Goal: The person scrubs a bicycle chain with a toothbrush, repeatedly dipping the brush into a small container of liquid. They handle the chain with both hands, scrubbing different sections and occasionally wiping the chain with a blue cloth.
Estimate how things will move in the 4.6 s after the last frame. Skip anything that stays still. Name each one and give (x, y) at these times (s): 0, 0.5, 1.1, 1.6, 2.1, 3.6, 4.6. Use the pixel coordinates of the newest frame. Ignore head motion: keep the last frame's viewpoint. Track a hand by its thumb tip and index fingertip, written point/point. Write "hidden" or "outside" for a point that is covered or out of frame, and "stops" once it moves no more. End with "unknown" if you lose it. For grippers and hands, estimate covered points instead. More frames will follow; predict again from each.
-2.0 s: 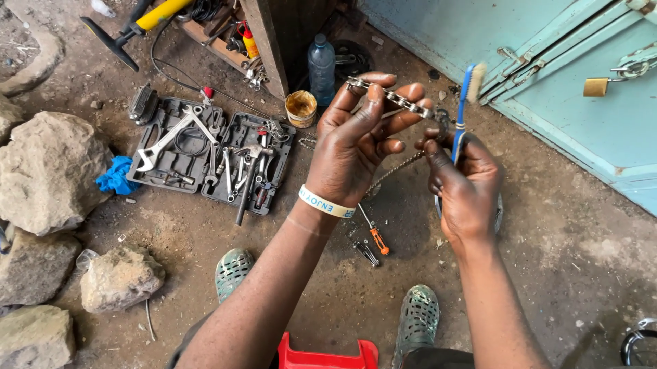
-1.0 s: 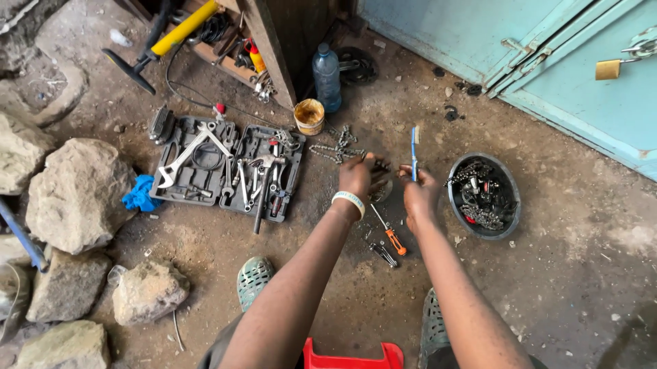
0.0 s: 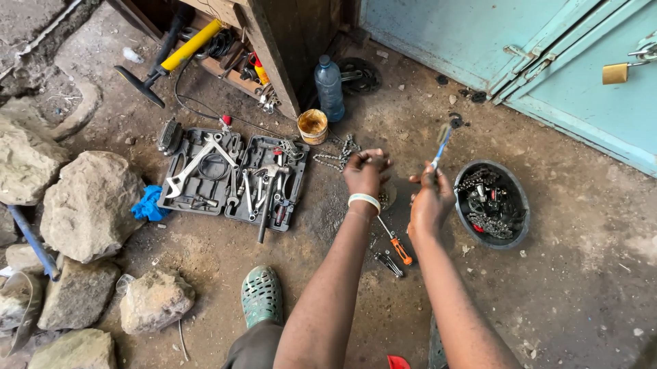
bicycle chain: (383, 195) (374, 198) (375, 200) (373, 212) hidden hidden hidden
blue and white toothbrush: (439, 152) (386, 211) (387, 204) (385, 209) hidden (279, 217) (279, 217)
blue cloth: (149, 205) (149, 205) (149, 205) (149, 205) (149, 205) (139, 201) (208, 175)
left hand: (382, 152)/(381, 151) (380, 200)/(382, 193) (371, 204)/(360, 198) (366, 203)/(359, 203) (348, 171)/(351, 171) (150, 212)/(147, 208) (204, 197)/(216, 179)
right hand: (430, 167)/(427, 163) (387, 223)/(390, 215) (388, 205)/(389, 204) (385, 219)/(393, 205) (354, 172)/(348, 170) (197, 206)/(197, 203) (192, 222)/(209, 194)

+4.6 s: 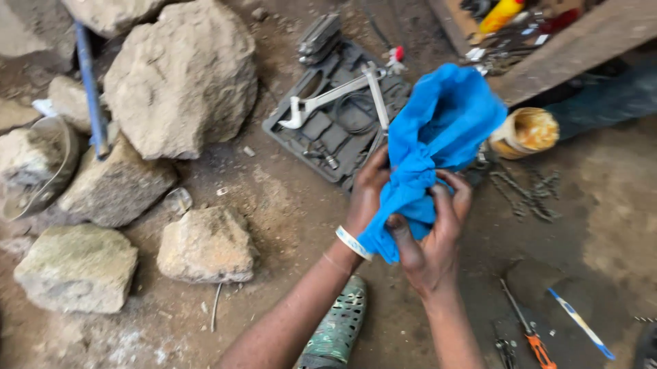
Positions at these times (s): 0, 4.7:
blue cloth: (431, 149) outside
left hand: (404, 180)/(413, 151) outside

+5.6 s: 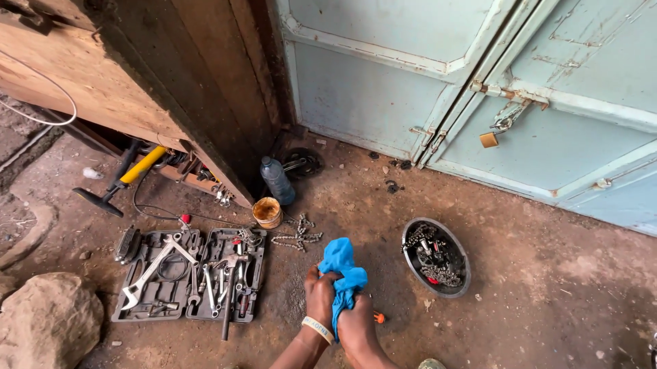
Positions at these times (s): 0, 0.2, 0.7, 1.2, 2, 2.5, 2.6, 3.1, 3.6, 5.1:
blue cloth: (343, 273) (352, 275) (341, 257) (327, 264) (326, 285) (355, 253) (375, 250) (330, 268) (267, 244) outside
left hand: (338, 277)/(328, 273) (343, 264)/(337, 265) (355, 259)/(348, 247) (316, 238)/(345, 239) (334, 256)/(349, 237) (354, 271)/(372, 259) (365, 277)/(387, 267) (321, 257)/(324, 251) (231, 235)/(233, 233) outside/(255, 346)
right hand: (338, 303)/(333, 304) (346, 292)/(344, 292) (345, 306)/(339, 282) (373, 251)/(364, 243) (337, 282)/(323, 263) (370, 256)/(366, 257) (386, 247)/(384, 249) (330, 283)/(322, 281) (323, 292)/(329, 268) (268, 348)/(268, 323)

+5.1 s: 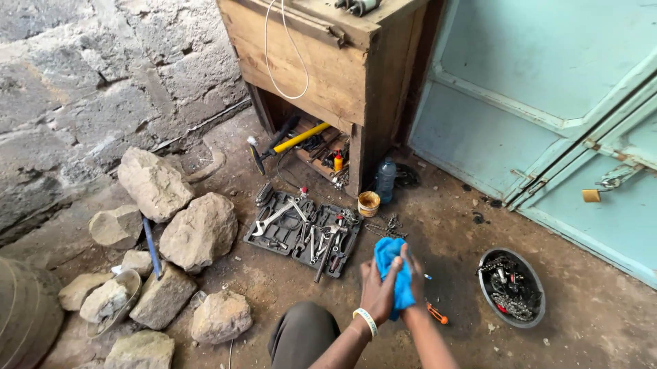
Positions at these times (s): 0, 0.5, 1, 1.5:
blue cloth: (393, 271) (412, 268) (419, 259) (368, 190)
left hand: (399, 261)/(390, 250) (413, 281)/(405, 271) (412, 260)/(418, 269) (381, 199)/(359, 188)
right hand: (402, 252)/(394, 247) (423, 272)/(415, 282) (422, 258)/(420, 259) (450, 244)/(450, 238)

